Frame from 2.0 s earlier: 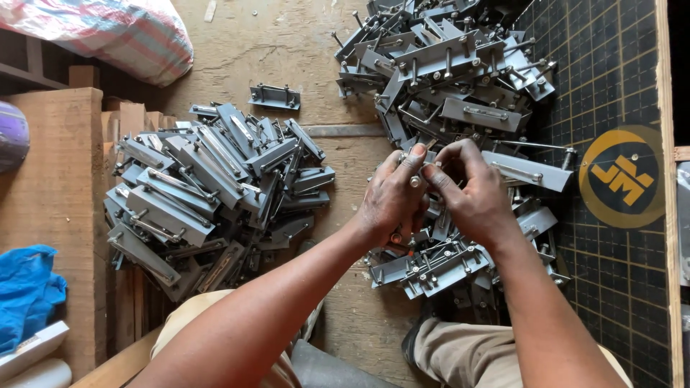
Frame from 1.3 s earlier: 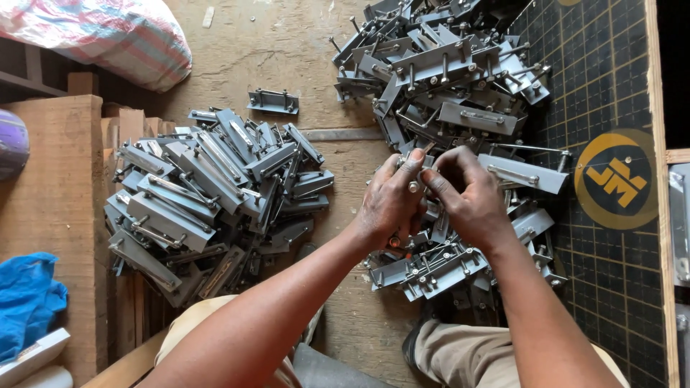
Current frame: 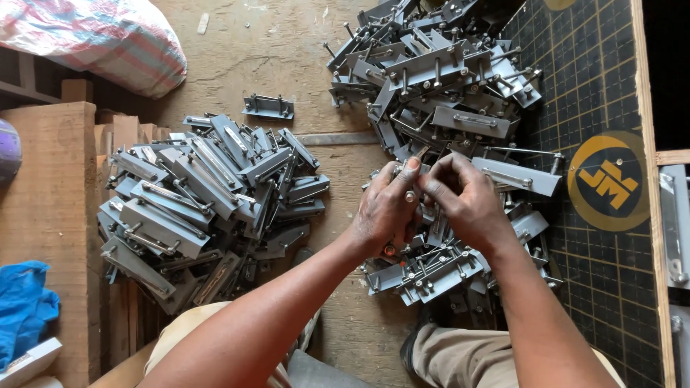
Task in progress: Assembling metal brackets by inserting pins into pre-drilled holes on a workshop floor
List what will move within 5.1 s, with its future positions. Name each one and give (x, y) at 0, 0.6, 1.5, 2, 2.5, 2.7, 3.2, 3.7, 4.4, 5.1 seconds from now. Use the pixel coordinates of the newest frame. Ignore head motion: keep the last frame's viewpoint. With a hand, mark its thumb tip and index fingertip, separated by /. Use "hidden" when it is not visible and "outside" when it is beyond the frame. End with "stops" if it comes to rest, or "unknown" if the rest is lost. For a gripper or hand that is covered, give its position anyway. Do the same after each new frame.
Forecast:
grey metal angle bracket with bolts: (410, 210) (406, 204) (365, 183) (363, 180) (368, 184) (368, 181) (367, 179) (369, 174) (367, 175) (358, 168)
left hand: (419, 156)/(418, 187) (406, 151)/(414, 178) (347, 122)/(362, 146) (341, 122)/(361, 145) (342, 124)/(363, 146) (340, 123)/(361, 145) (340, 124)/(364, 145) (340, 122)/(362, 141) (337, 125)/(361, 141) (347, 117)/(360, 142)
right hand: (419, 177)/(423, 188) (436, 163)/(426, 207) (394, 201)/(410, 241) (387, 227)/(403, 227) (385, 200)/(410, 238) (386, 227)/(402, 221) (384, 200)/(409, 229) (386, 225)/(407, 227) (415, 176)/(420, 213) (385, 202)/(376, 192)

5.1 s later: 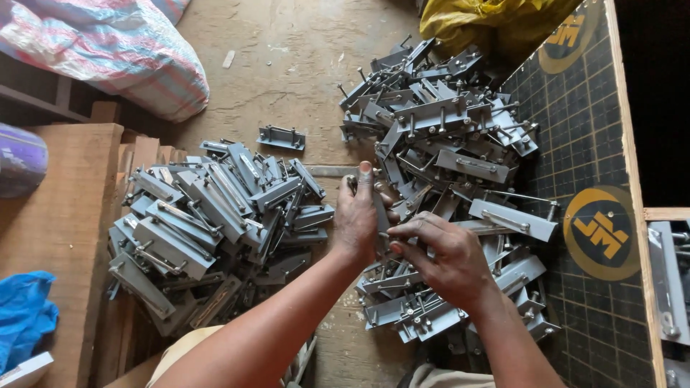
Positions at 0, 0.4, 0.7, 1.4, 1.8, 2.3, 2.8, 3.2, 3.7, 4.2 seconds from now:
grey metal angle bracket with bolts: (377, 216) (376, 212) (389, 218) (385, 221) (376, 215) (337, 157) (276, 163) stops
grey metal angle bracket with bolts: (431, 115) (431, 115) (431, 115) (431, 115) (431, 115) (431, 115) (431, 115) (431, 115) (438, 125) (427, 128)
left hand: (363, 161)/(372, 183) (390, 183)/(373, 194) (407, 198)/(391, 201) (409, 211)/(369, 199) (397, 196)/(372, 196) (353, 179)/(336, 166) (329, 178)/(326, 179) (318, 180)/(322, 183) (349, 176)/(349, 185) (385, 192)/(385, 199)
right hand: (394, 243)/(386, 233) (409, 221)/(418, 230) (419, 217)/(421, 213) (404, 224)/(392, 217) (377, 260)/(399, 211) (355, 177)/(350, 158) (282, 166)/(285, 156) (295, 166)/(301, 157) (436, 158)/(417, 107) (417, 133)/(428, 121)

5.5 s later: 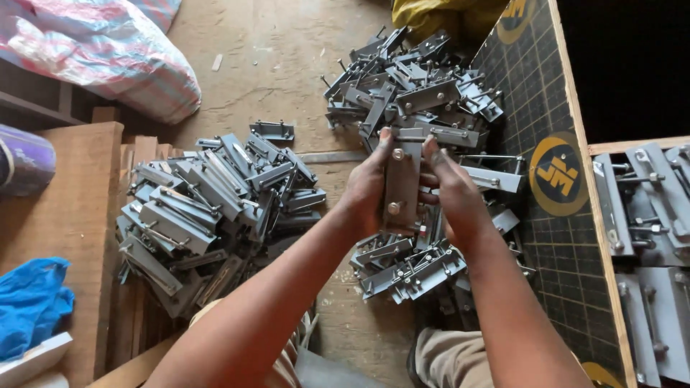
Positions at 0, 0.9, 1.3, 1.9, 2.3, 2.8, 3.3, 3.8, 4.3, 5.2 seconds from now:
grey metal angle bracket with bolts: (403, 181) (377, 194) (384, 205) (380, 199) (377, 200) (375, 201) (342, 182) stops
left hand: (381, 126)/(425, 165) (382, 145)/(387, 172) (398, 159)/(400, 185) (393, 156)/(396, 184) (392, 157)/(393, 185) (392, 158)/(395, 188) (331, 138)/(356, 162) (321, 141)/(353, 162) (327, 141)/(356, 164) (330, 140)/(365, 163)
right hand: (430, 139)/(407, 149) (406, 170)/(411, 152) (429, 154)/(418, 190) (402, 169)/(407, 171) (403, 164)/(405, 176) (419, 165)/(413, 181) (382, 217)/(386, 210) (372, 221)/(381, 222) (367, 215)/(389, 235) (363, 233)/(387, 224)

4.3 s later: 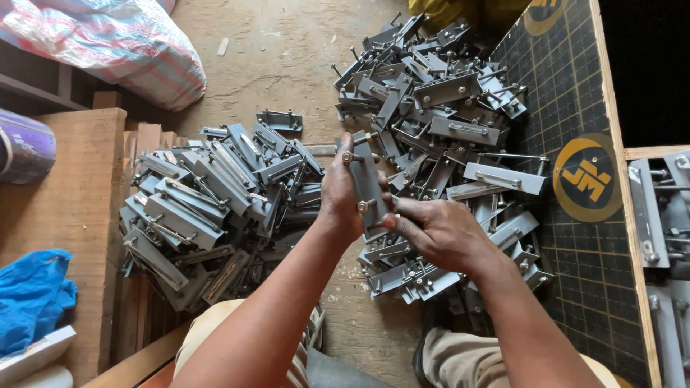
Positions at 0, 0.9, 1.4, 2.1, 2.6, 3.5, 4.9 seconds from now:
grey metal angle bracket with bolts: (368, 186) (370, 187) (371, 186) (388, 175) (391, 177) (399, 180) (371, 174)
left hand: (343, 134)/(373, 159) (348, 134)/(383, 158) (350, 136)/(382, 161) (406, 171)/(381, 158) (411, 174)/(386, 162) (414, 186)/(392, 162) (393, 159)/(369, 165)
right hand: (386, 214)/(408, 235) (382, 234)/(406, 224) (388, 209)/(420, 242) (416, 173)/(418, 160) (421, 171)/(420, 177) (433, 162)/(428, 199) (406, 187)/(415, 224)

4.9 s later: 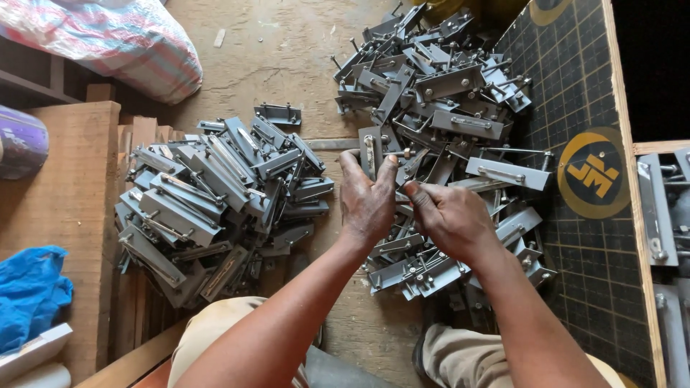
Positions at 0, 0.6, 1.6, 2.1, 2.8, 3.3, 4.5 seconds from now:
grey metal angle bracket with bolts: (373, 170) (370, 170) (370, 169) (371, 170) (399, 179) (394, 178) (390, 190)
left hand: (395, 155)/(371, 161) (393, 155)/(369, 165) (384, 157)/(366, 163) (392, 158)/(368, 163) (418, 183)/(391, 163) (420, 179)/(390, 162) (366, 154)/(390, 157)
right hand: (409, 184)/(418, 222) (402, 197)/(411, 208) (399, 191)/(415, 223) (401, 202)/(411, 213) (429, 162)/(420, 196) (423, 166)/(424, 176) (437, 243)/(430, 186)

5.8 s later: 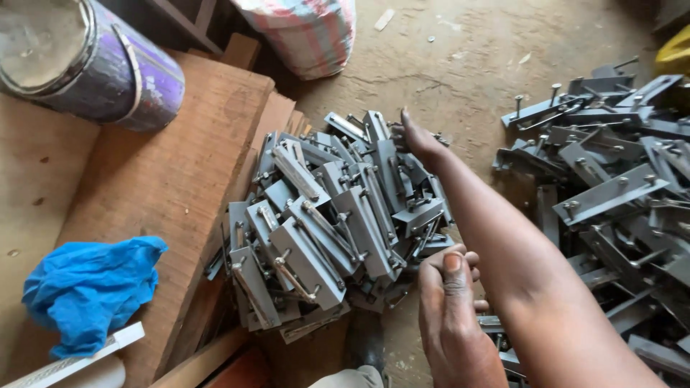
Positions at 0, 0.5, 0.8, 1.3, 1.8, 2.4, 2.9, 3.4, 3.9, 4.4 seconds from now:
left hand: (450, 261)/(473, 253) (503, 273)/(529, 297) (562, 289)/(575, 306) (662, 369)/(662, 387) (687, 367)/(673, 383) outside outside outside (667, 342)/(633, 343) outside/(656, 369)
right hand: (405, 108)/(391, 125) (494, 214)/(490, 213) (683, 278)/outside (668, 303)/(685, 273) outside outside outside outside outside outside

